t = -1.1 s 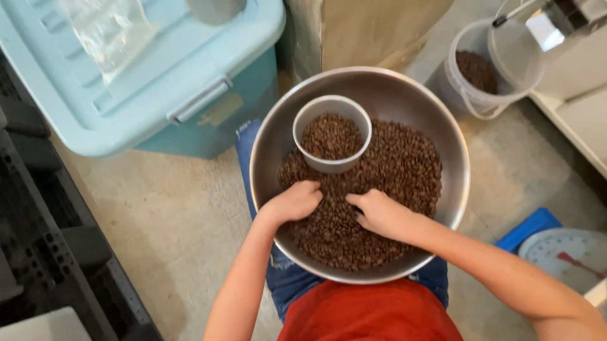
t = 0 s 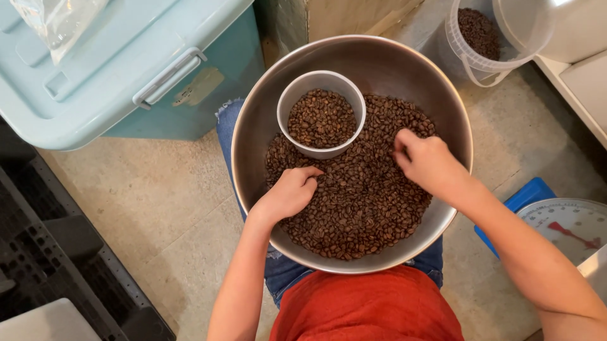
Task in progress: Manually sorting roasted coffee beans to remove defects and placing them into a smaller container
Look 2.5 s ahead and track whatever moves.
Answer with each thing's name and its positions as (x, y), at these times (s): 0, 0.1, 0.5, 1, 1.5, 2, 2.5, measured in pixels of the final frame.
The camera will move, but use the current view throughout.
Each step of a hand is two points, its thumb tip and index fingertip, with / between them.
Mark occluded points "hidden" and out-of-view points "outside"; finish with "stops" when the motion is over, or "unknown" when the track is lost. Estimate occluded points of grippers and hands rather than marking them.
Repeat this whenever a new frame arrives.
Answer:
right hand: (399, 155)/(399, 149) (386, 165)/(386, 163) (366, 172)/(359, 166) (358, 212)/(350, 208) (354, 170)/(345, 167) (358, 172)/(348, 170) (355, 187)/(344, 182)

